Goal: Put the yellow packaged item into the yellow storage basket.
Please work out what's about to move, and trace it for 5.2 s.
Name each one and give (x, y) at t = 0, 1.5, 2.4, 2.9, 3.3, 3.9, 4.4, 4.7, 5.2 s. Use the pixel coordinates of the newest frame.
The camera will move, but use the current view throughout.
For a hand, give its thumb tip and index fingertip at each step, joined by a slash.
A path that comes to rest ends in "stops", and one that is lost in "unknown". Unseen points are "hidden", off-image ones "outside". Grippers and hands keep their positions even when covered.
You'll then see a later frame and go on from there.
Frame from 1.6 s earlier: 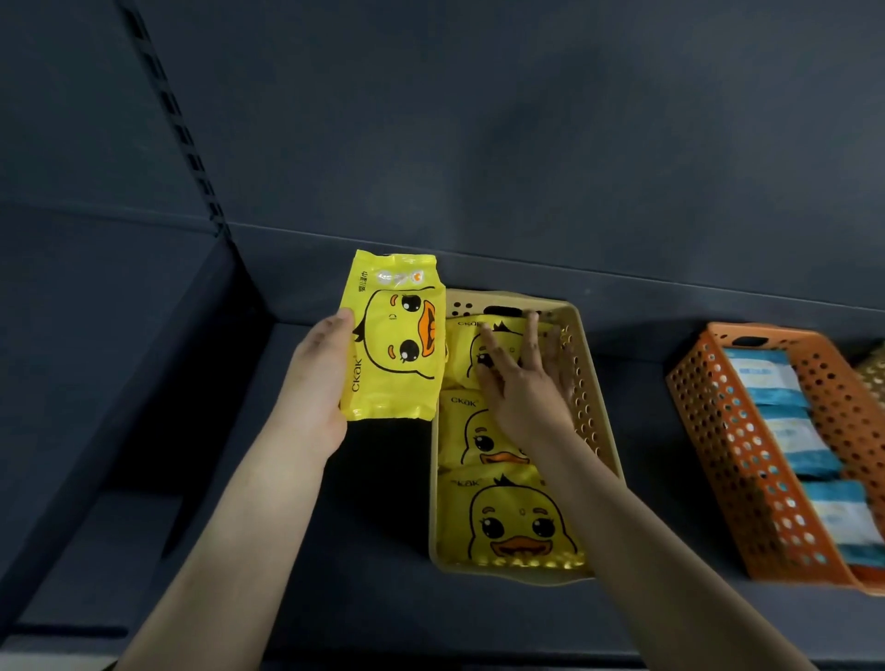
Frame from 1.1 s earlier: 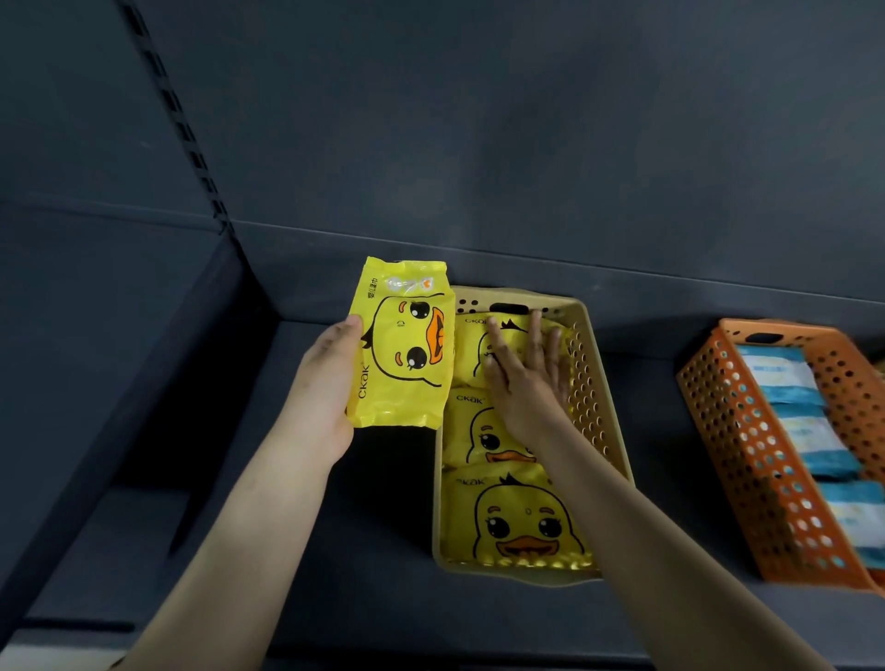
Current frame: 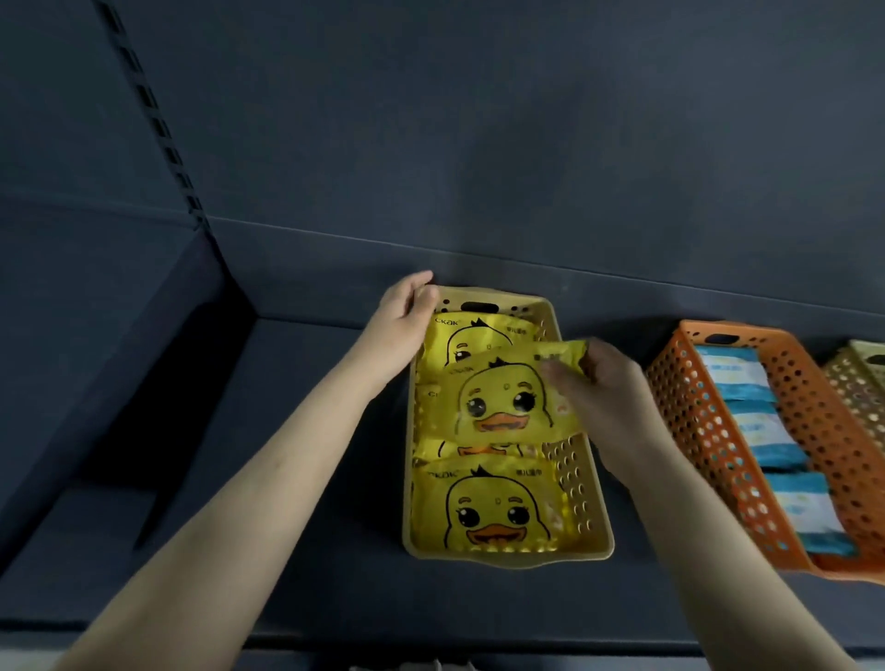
yellow duck wipes pack: (501, 397) (466, 416) stops
left hand: (436, 282)/(434, 270) (483, 338)/(470, 308) outside outside outside outside outside outside outside
right hand: (540, 361)/(542, 362) (651, 418)/(664, 360) outside outside outside outside outside outside outside

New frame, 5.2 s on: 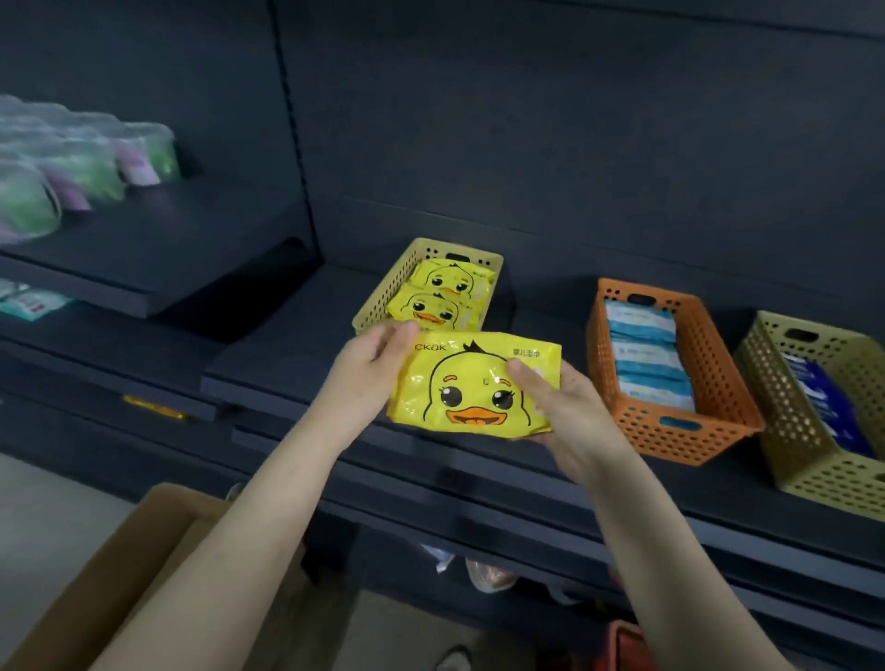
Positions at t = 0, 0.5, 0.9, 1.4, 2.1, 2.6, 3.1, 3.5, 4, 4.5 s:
yellow duck wipes pack: (476, 385) (420, 302) (403, 311) (377, 294) (375, 285) stops
left hand: (411, 322)/(428, 335) (376, 237)/(386, 236) (420, 253)/(432, 254) (420, 260)/(428, 268) (426, 271)/(433, 275) (418, 253)/(430, 237) stops
right hand: (512, 363)/(503, 359) (431, 299)/(441, 281) (403, 314)/(411, 313) (398, 323)/(406, 306) (425, 289)/(445, 269) (383, 324)/(406, 287) (396, 304)/(416, 276) (415, 269)/(440, 254) (372, 302)/(412, 282) (370, 326)/(409, 290)

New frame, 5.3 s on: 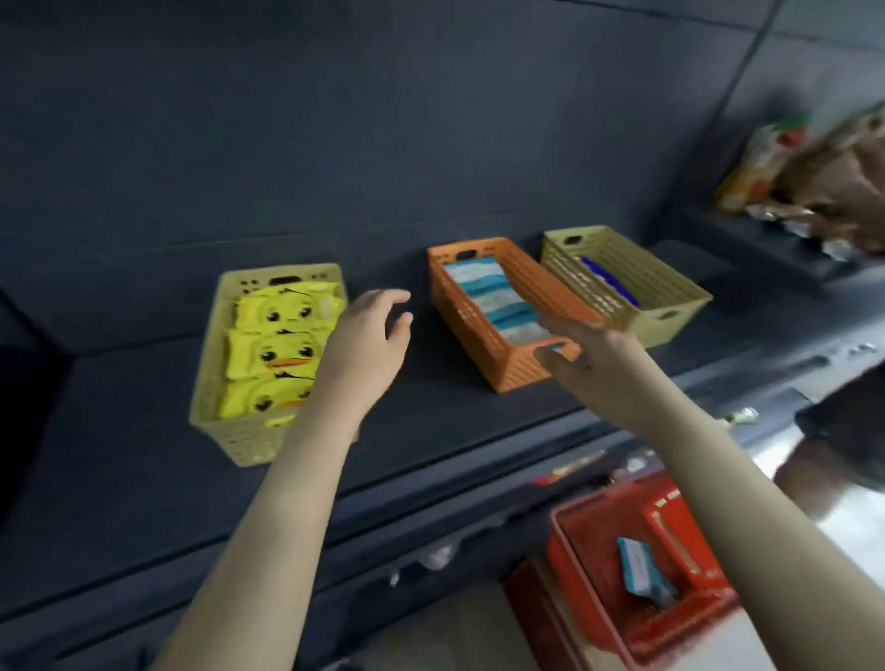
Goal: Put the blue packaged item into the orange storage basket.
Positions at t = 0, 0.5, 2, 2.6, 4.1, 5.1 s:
teal and white wipes pack: (636, 566) (636, 566) (617, 571) (682, 498) (512, 307) (433, 261)
teal and white wipes pack: (661, 588) (661, 588) (649, 595) (725, 502) (621, 286) (494, 292)
left hand: (405, 314)/(406, 294) (633, 592)/(633, 582) (613, 578)/(604, 577) (679, 513)/(675, 505) (464, 298)/(470, 304) (392, 259)/(404, 267)
right hand: (536, 352)/(533, 318) (773, 634)/(757, 619) (648, 570)/(649, 569) (731, 502)/(712, 497) (627, 279)/(623, 284) (500, 280)/(506, 261)

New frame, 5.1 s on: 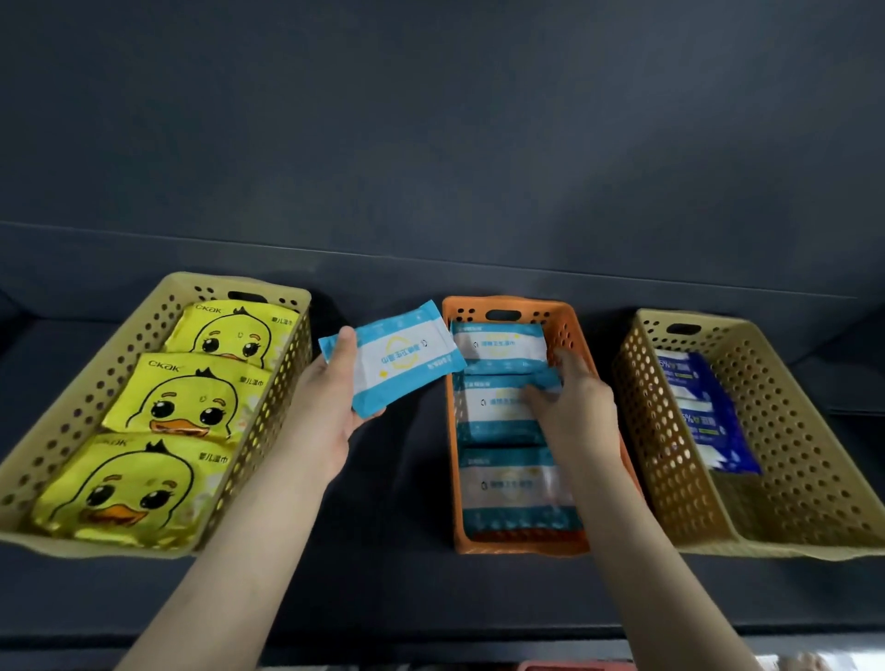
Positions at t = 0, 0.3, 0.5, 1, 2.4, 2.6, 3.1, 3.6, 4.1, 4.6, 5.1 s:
teal and white wipes pack: (396, 357) (394, 357) (411, 360) (525, 367) (519, 492) stops
left hand: (351, 327)/(372, 340) (343, 321)/(370, 338) (349, 318)/(384, 335) (469, 365)/(497, 362) (466, 336)/(448, 301) (437, 330)/(416, 294) (115, 311)/(124, 279) (137, 308)/(151, 275) (130, 305)/(145, 273) stops
right hand: (529, 382)/(552, 351) (506, 396)/(519, 367) (524, 358)/(529, 342) (550, 369)/(547, 358) (505, 446)/(506, 396) (511, 399)/(514, 368) (200, 376)/(216, 343) (103, 432)/(145, 361) (94, 442)/(142, 369) (141, 392)/(176, 344) (159, 365)/(204, 318)

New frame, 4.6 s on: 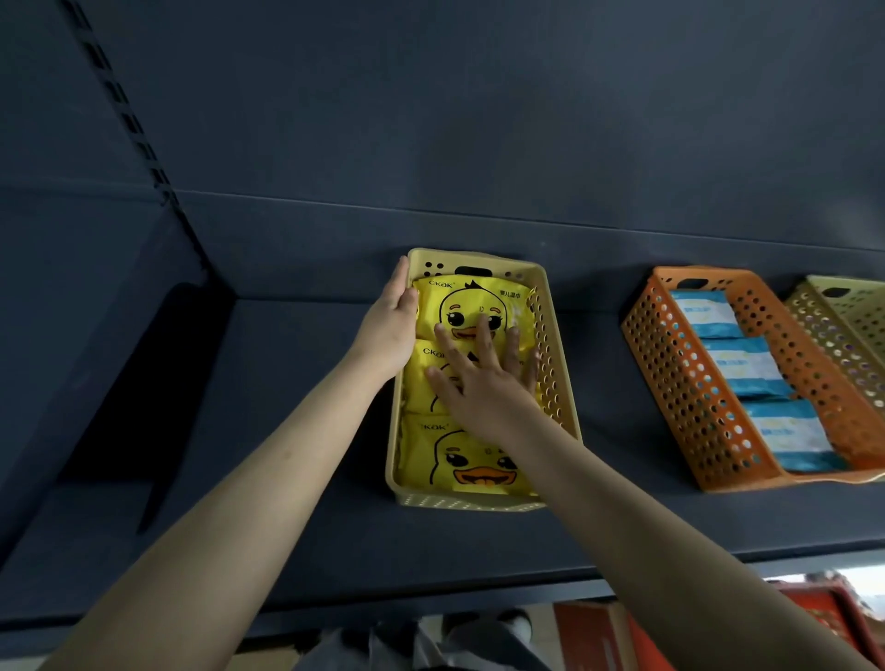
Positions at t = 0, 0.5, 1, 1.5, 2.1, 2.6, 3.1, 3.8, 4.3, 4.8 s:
left hand: (414, 282)/(405, 250) (408, 284)/(398, 255) (405, 282)/(395, 253) (403, 284)/(396, 255) (407, 285)/(397, 257) (404, 284)/(397, 255) (405, 285)/(398, 254) (410, 283)/(399, 255) (614, 292)/(594, 256) (719, 304)/(670, 285)
right hand: (429, 365)/(441, 319) (427, 339)/(448, 293) (428, 383)/(445, 330) (413, 436)/(440, 354) (445, 470)/(437, 373) (430, 430)/(433, 349) (434, 389)/(432, 335) (443, 323)/(454, 281) (711, 328)/(721, 283) (742, 348)/(742, 329)

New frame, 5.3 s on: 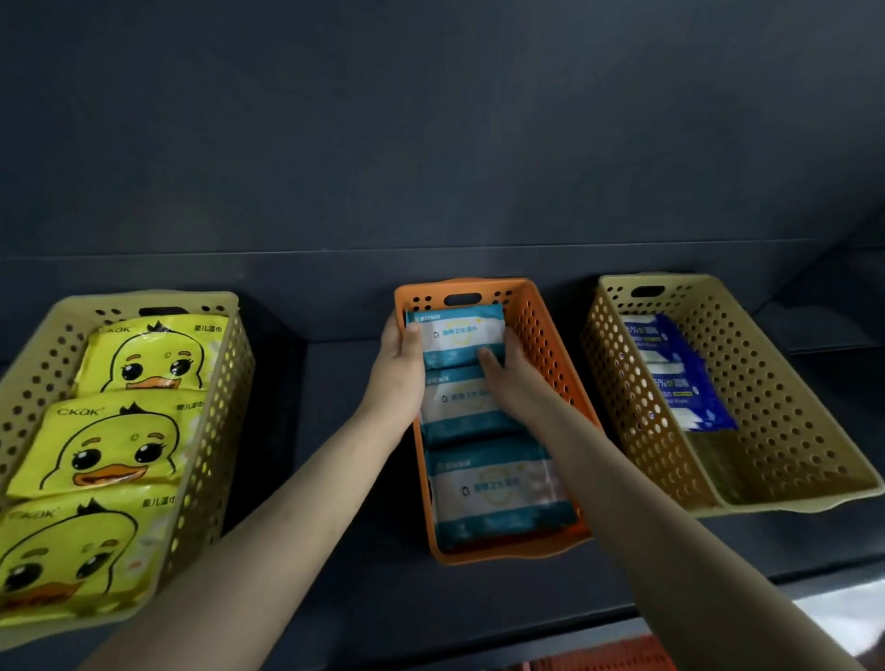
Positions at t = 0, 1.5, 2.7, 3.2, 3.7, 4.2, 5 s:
left hand: (413, 317)/(417, 302) (411, 323)/(411, 305) (638, 322)/(622, 307) (634, 321)/(619, 304) (631, 323)/(623, 309) stops
right hand: (478, 345)/(503, 320) (515, 389)/(505, 421) (689, 363)/(682, 382) (706, 323)/(697, 355) (744, 345)/(730, 359) (682, 384)/(656, 386) (708, 357)/(718, 350)

